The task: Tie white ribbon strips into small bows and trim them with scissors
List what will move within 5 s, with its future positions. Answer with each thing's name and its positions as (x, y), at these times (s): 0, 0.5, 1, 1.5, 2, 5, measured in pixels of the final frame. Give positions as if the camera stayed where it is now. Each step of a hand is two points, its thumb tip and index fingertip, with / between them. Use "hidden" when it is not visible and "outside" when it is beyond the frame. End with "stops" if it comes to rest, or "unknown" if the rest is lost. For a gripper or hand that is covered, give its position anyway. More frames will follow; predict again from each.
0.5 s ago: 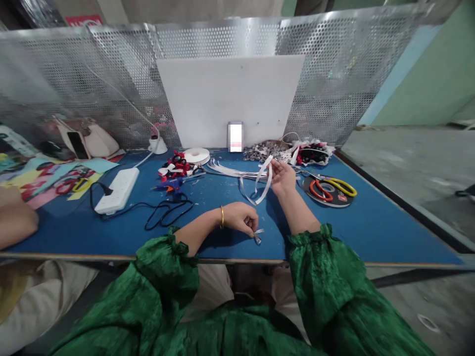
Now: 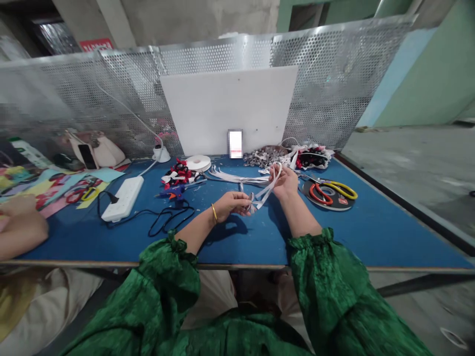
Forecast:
small white ribbon bow: (251, 207) (258, 191) hidden hidden hidden hidden
white ribbon strip: (273, 181) (284, 176) (275, 179) (227, 183) (247, 173) (265, 200)
left hand: (254, 203)/(251, 205) (259, 187)/(259, 181) (242, 182)/(238, 185) (221, 171)/(235, 182) (237, 183)/(240, 187) (233, 184)/(235, 186)
right hand: (282, 167)/(278, 165) (290, 164)/(288, 163) (281, 165)/(276, 166) (239, 175)/(234, 174) (263, 169)/(259, 168) unknown

